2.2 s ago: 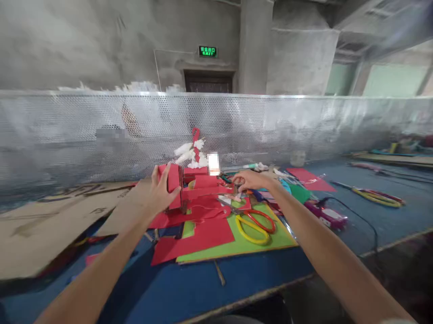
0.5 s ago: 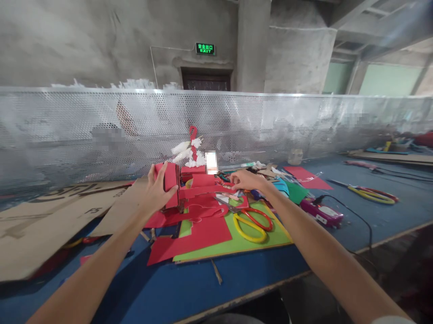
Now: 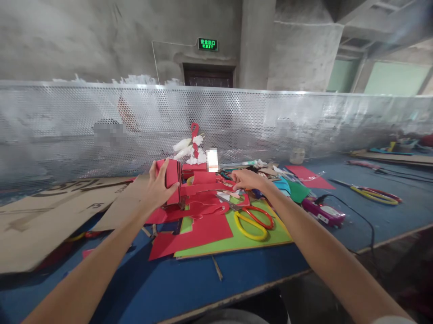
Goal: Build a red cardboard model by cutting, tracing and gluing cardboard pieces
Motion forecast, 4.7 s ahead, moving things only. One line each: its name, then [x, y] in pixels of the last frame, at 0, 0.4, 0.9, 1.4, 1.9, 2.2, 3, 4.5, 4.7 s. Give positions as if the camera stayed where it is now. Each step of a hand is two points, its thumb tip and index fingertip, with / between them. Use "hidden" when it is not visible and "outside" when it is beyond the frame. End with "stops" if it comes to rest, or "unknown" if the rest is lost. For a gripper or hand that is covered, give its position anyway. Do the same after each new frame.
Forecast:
red cardboard hammer model: [173, 182] [172, 181] [159, 182] [150, 181] [151, 183] [153, 175] [148, 177] [142, 180] [141, 180]
left hand: [179, 182]/[167, 160] [179, 182]/[168, 160] [166, 180]/[144, 154] [158, 179]/[129, 156] [158, 173]/[133, 148] [210, 174]/[207, 172] [207, 179]/[199, 178] [206, 181]/[205, 178] [208, 171]/[207, 170]
right hand: [235, 190]/[235, 182] [234, 184]/[235, 178] [220, 185]/[220, 175] [214, 172]/[214, 171] [213, 176]/[213, 172] [213, 176]/[213, 172] [211, 178]/[214, 178] stops

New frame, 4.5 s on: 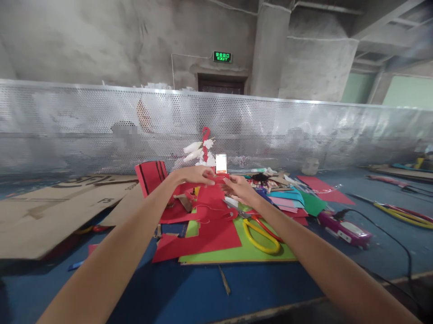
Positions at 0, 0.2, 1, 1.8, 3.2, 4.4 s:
left hand: [216, 184]/[214, 181] [218, 173]/[216, 173] [211, 178]/[217, 178] [216, 176]/[215, 177] [220, 177]/[214, 182] [218, 179]/[218, 179]

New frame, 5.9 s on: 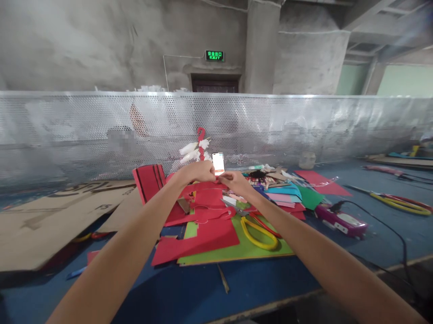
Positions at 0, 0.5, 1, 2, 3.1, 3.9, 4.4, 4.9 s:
left hand: [212, 182]/[211, 182] [215, 183]/[211, 183] [217, 176]/[210, 179] [214, 186]/[205, 187] [182, 200]/[182, 191] unknown
right hand: [217, 178]/[216, 182] [218, 178]/[216, 182] [219, 178]/[216, 182] [220, 182]/[219, 178] [218, 188]/[216, 182] [214, 186]/[221, 178] [214, 186]/[221, 178] [222, 183]/[221, 174]

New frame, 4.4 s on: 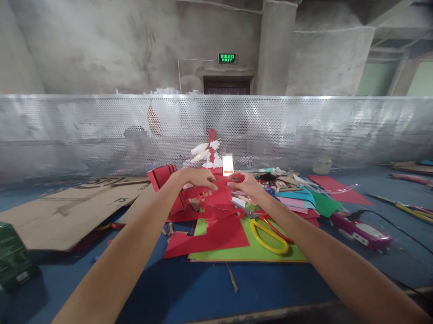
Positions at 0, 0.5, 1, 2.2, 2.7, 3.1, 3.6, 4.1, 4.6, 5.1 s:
blue hot glue gun: [270, 192] hidden hidden hidden hidden [267, 190] [259, 168] [245, 167] [240, 176] [236, 178]
left hand: [218, 191]/[209, 193] [186, 200]/[195, 193] [218, 187]/[211, 187] [226, 186]/[220, 187] [218, 186]/[221, 183] [218, 186]/[225, 182] [216, 184]/[223, 178] [214, 178]/[219, 173] stops
right hand: [225, 186]/[231, 178] [232, 183]/[231, 175] [233, 181]/[230, 177] [233, 176]/[230, 179] [255, 186]/[258, 187] [268, 202]/[282, 199] [261, 178]/[265, 179] [244, 173]/[250, 185] [239, 181]/[242, 182] [236, 184]/[241, 184]

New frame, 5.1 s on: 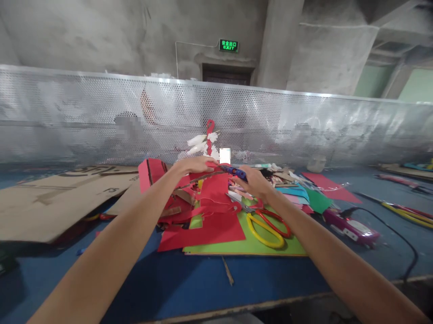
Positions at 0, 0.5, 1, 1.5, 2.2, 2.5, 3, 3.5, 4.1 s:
red cardboard hammer model: [153, 175] [153, 174] [153, 173] [153, 173] [151, 175] [151, 174] [146, 167] [147, 165] [162, 164]
blue hot glue gun: [235, 172] [235, 171] [236, 170] [237, 170] [240, 168] [240, 168] [258, 159] [263, 174] [269, 190]
right hand: [233, 178]/[239, 178] [234, 177]/[240, 178] [235, 176]/[240, 178] [236, 175]/[239, 176] [239, 173]/[242, 177] [238, 173]/[240, 176] [250, 174]/[255, 174] unknown

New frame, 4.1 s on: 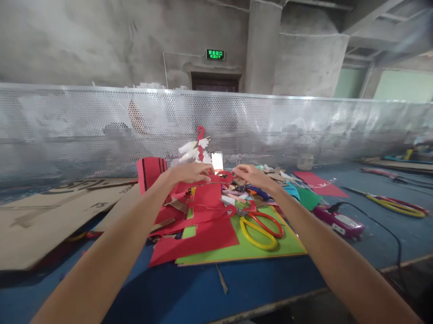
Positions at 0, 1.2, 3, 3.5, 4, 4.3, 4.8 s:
red cardboard hammer model: [152, 175] [156, 170] [134, 185] [146, 194] [157, 203] [148, 211] [150, 229]
left hand: [210, 180]/[213, 176] [212, 186]/[219, 182] [191, 200]/[191, 197] [195, 189]/[200, 187] unknown
right hand: [233, 170]/[234, 177] [226, 178]/[231, 187] [228, 173]/[225, 174] [235, 172]/[231, 175] [232, 177]/[225, 175] [233, 176]/[226, 171] [232, 180]/[228, 179]

